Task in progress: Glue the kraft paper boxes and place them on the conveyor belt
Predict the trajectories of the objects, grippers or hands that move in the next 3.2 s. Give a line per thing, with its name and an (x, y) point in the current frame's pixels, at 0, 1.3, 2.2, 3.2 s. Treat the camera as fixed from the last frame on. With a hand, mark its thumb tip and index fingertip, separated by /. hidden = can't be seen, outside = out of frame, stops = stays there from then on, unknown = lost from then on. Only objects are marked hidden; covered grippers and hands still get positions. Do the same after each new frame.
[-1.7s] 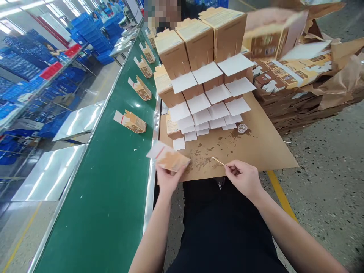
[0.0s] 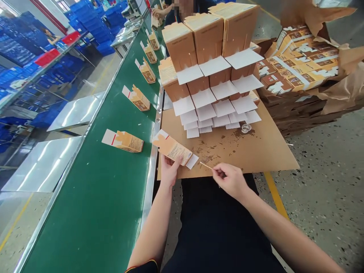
thin glue applicator stick: (208, 167) (217, 159) (244, 150) (254, 128)
kraft paper box: (175, 150) (182, 155) (136, 154) hidden
kraft paper box: (180, 46) (180, 46) (180, 46) (131, 127)
left hand: (182, 156)/(172, 148) (188, 163)/(172, 155) (121, 96)/(105, 84) (124, 147)/(117, 127)
right hand: (215, 171)/(215, 177) (225, 164)/(225, 170) (250, 155)/(250, 161) (260, 134)/(261, 138)

